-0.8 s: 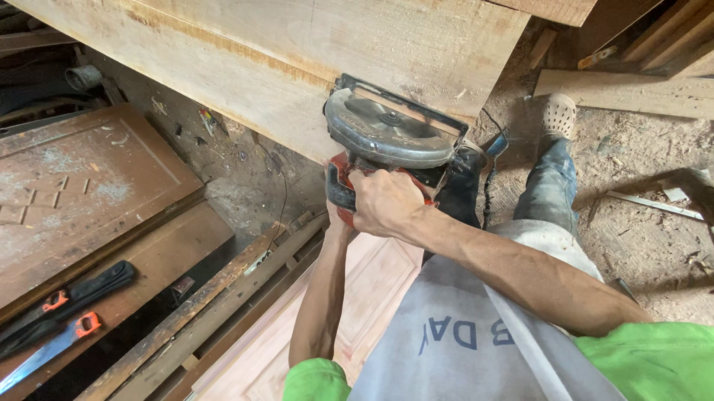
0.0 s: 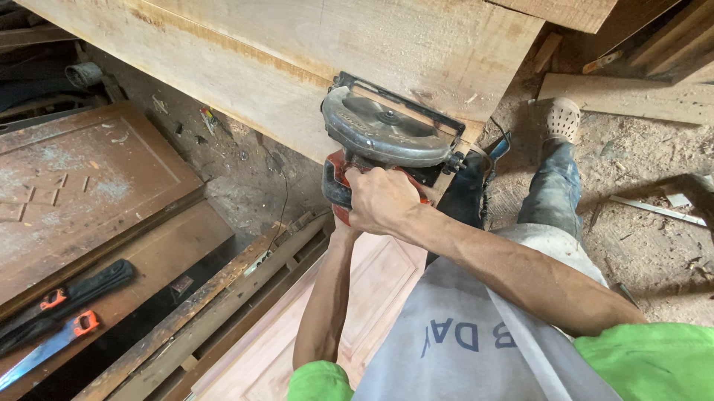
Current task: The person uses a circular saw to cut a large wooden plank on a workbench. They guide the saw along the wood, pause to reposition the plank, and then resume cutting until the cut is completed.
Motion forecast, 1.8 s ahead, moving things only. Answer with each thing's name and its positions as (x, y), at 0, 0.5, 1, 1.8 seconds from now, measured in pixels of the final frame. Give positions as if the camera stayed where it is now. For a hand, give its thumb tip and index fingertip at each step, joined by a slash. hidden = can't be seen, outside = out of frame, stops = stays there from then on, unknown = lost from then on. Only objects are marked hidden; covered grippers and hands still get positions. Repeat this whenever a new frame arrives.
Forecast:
left hand: (353, 183)/(357, 166) (378, 191)/(361, 167) (378, 192)/(359, 168) (386, 195)/(357, 172)
right hand: (343, 209)/(360, 185) (353, 206)/(356, 183) (353, 206)/(353, 184) (346, 204)/(345, 181)

